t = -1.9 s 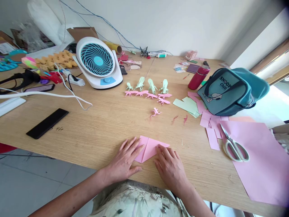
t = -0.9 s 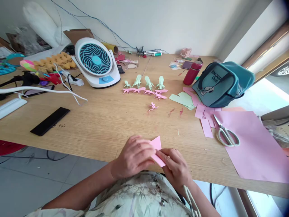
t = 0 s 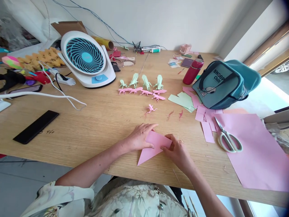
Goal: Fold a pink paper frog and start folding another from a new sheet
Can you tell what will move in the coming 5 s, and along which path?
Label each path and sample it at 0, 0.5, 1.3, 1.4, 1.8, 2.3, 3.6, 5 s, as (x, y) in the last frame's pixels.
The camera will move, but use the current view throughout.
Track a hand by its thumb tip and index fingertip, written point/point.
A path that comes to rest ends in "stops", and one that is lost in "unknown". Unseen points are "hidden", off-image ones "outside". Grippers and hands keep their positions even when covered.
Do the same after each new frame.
folded pink paper: (154, 145) (153, 146) (155, 148) (155, 148) (152, 147) (153, 146) (154, 150) (156, 124)
left hand: (153, 145)/(158, 128) (154, 141)/(154, 136) (155, 144)/(155, 144) (154, 144)/(155, 144) (152, 140)/(152, 141) (151, 141)/(153, 141) (154, 144)/(155, 143) (154, 121)/(155, 123)
right hand: (163, 146)/(163, 140) (166, 143)/(164, 140) (168, 151)/(161, 148) (169, 152)/(161, 148) (169, 152)/(160, 145) (169, 153)/(160, 144) (164, 148)/(163, 146) (161, 124)/(162, 125)

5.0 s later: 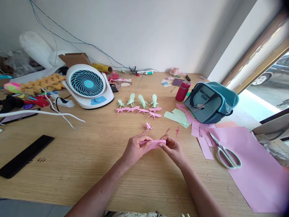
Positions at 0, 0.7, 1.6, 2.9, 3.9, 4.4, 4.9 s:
left hand: (152, 142)/(153, 144) (154, 148)/(155, 148) (153, 147)/(155, 148) (154, 148)/(157, 147) (153, 146)/(153, 146) (146, 139)/(150, 137) (148, 141)/(150, 141)

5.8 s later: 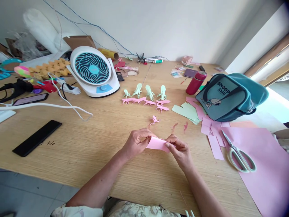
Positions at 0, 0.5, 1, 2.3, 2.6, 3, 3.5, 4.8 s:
folded pink paper: (158, 144) (157, 145) (157, 146) (159, 149) stops
left hand: (154, 138)/(160, 140) (156, 141)/(160, 142) (158, 142)/(162, 146) (157, 140)/(162, 143) (157, 141)/(163, 144) (157, 141)/(163, 144) (160, 146)/(163, 146) (160, 144)/(159, 147)

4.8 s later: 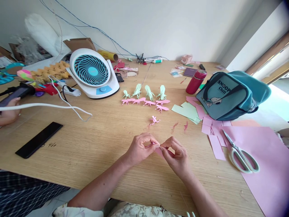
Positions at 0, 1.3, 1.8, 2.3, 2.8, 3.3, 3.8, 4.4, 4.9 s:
folded pink paper: (159, 150) (155, 145) (150, 153) (153, 153) (153, 156) (151, 158) (151, 160) (150, 155) (147, 147)
left hand: (159, 145)/(158, 148) (160, 146)/(158, 147) (149, 138)/(160, 145) (162, 146)/(154, 143) (162, 144)/(157, 145) (161, 144)/(159, 146) (160, 144)/(158, 147) (155, 136)/(151, 140) (150, 130)/(148, 130)
right hand: (162, 148)/(161, 151) (164, 148)/(164, 151) (167, 148)/(163, 149) (167, 142)/(164, 141) (161, 145)/(161, 148) (159, 147)/(161, 153) (159, 148)/(161, 153) (157, 148)/(158, 153) (157, 148)/(158, 153)

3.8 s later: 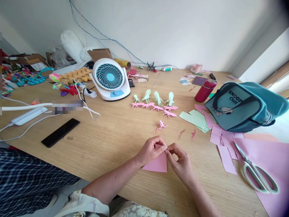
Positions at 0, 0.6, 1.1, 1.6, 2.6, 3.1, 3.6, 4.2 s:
folded pink paper: (157, 162) (157, 157) (154, 149) (156, 142) (158, 142) (157, 142) (156, 144) (156, 144)
left hand: (168, 147)/(165, 150) (163, 139)/(158, 143) (159, 133)/(156, 133) (160, 134)/(158, 135) (165, 142)/(163, 144) (166, 142)/(164, 145) (168, 144)/(166, 144) (168, 146)/(166, 145)
right hand: (166, 151)/(168, 157) (164, 151)/(164, 156) (163, 151)/(165, 157) (169, 146)/(166, 152) (167, 148)/(166, 155) (167, 148)/(167, 148) (166, 150)/(166, 150) (169, 149)/(170, 155)

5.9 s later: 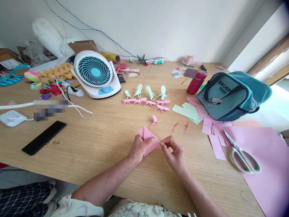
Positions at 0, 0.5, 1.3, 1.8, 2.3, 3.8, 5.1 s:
folded pink paper: (149, 140) (149, 141) (151, 146) (152, 145) (157, 153) (156, 155) (159, 156)
left hand: (159, 138)/(154, 142) (159, 138)/(156, 141) (150, 130)/(145, 134) (150, 130)/(151, 133) (158, 138)/(159, 140) (158, 137)/(157, 140) (164, 146)/(161, 150)

